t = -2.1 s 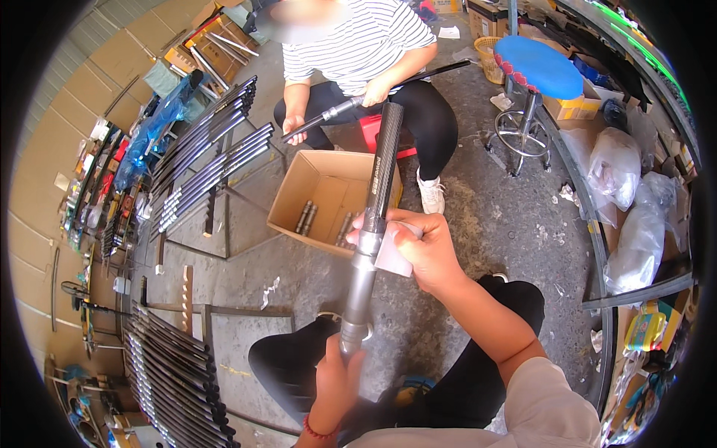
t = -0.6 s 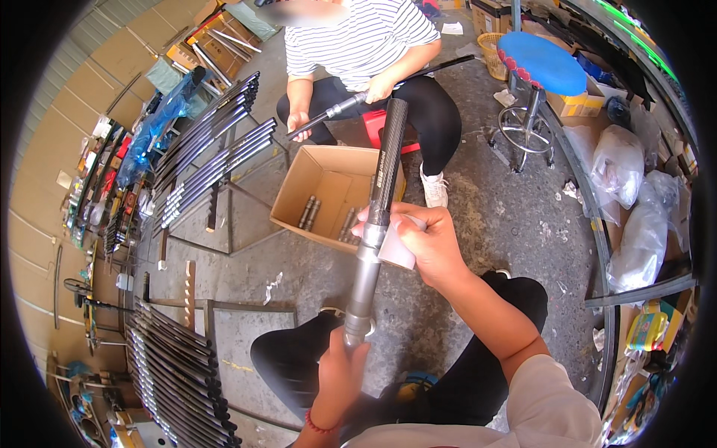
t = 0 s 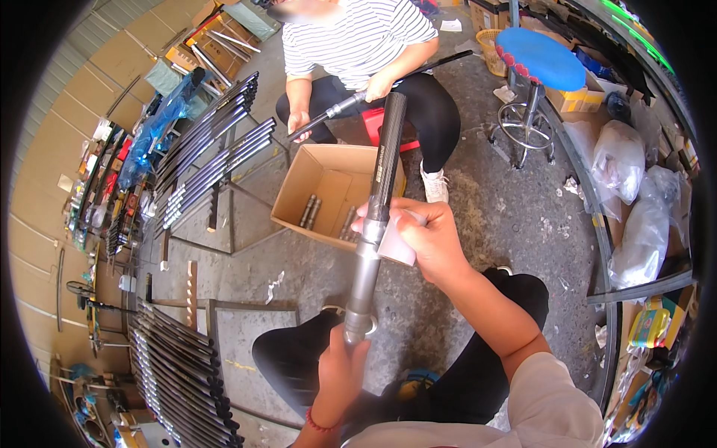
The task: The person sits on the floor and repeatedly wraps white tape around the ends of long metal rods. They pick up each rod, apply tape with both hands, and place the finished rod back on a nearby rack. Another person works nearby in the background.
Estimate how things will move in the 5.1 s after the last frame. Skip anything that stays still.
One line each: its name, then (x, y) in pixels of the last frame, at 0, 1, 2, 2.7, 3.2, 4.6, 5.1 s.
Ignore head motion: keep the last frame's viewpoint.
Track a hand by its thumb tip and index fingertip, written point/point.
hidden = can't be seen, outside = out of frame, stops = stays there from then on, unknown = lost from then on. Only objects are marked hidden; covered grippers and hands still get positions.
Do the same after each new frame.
black rod with silver reel seat: (363, 283) (369, 307) (369, 313) (361, 286) (361, 287) (369, 261) (368, 257)
roll of white tape: (400, 236) (425, 261) (419, 266) (400, 255) (403, 259) (404, 265) (401, 277)
left hand: (367, 344)/(351, 328) (333, 353)/(376, 376) (339, 354)/(378, 372) (363, 341)/(367, 341) (334, 345)/(372, 360) (342, 347)/(373, 353) (329, 341)/(367, 368)
right hand: (390, 215)/(368, 216) (444, 234)/(372, 221) (438, 242)/(367, 231) (397, 234)/(367, 220) (410, 245)/(359, 240) (424, 247)/(359, 231) (423, 258)/(365, 256)

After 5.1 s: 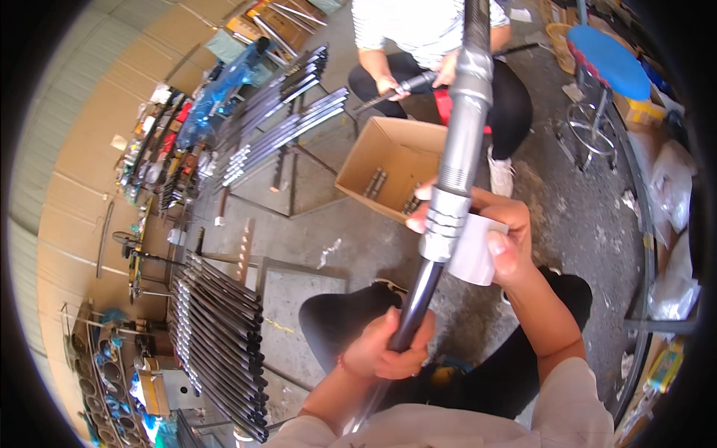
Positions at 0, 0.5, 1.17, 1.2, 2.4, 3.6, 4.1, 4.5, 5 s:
black rod with silver reel seat: (445, 226) (450, 224) (460, 188) (459, 192) (401, 237) (459, 225) (172, 348) (189, 383) (198, 382)
roll of white tape: (476, 249) (484, 255) (487, 235) (488, 242) (423, 292) (536, 193) (406, 285) (419, 290) (384, 302)
left hand: (390, 305)/(420, 340) (390, 308)/(430, 335) (424, 311)/(433, 318) (412, 313)/(429, 326) (397, 293)/(404, 270) (395, 392)/(387, 377) (236, 384)/(232, 377) (223, 395)/(215, 396) (228, 389)/(221, 392)
right hand: (501, 231)/(443, 224) (493, 243)/(449, 236) (504, 230)/(449, 204) (499, 233)/(449, 212) (414, 287)/(404, 269) (528, 172)/(470, 140) (392, 266)/(406, 285) (405, 273)/(422, 290) (370, 287)/(388, 304)

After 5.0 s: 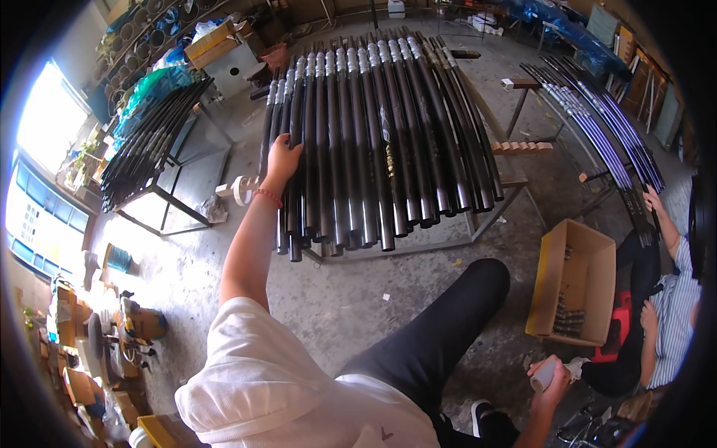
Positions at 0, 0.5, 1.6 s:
roll of white tape: (546, 374) (570, 369) (604, 412)
left hand: (300, 145)/(287, 134) (357, 134)/(360, 118) (580, 422)/(613, 402)
right hand: (560, 360)/(542, 375) (585, 362)/(568, 361) (623, 410)/(607, 404)

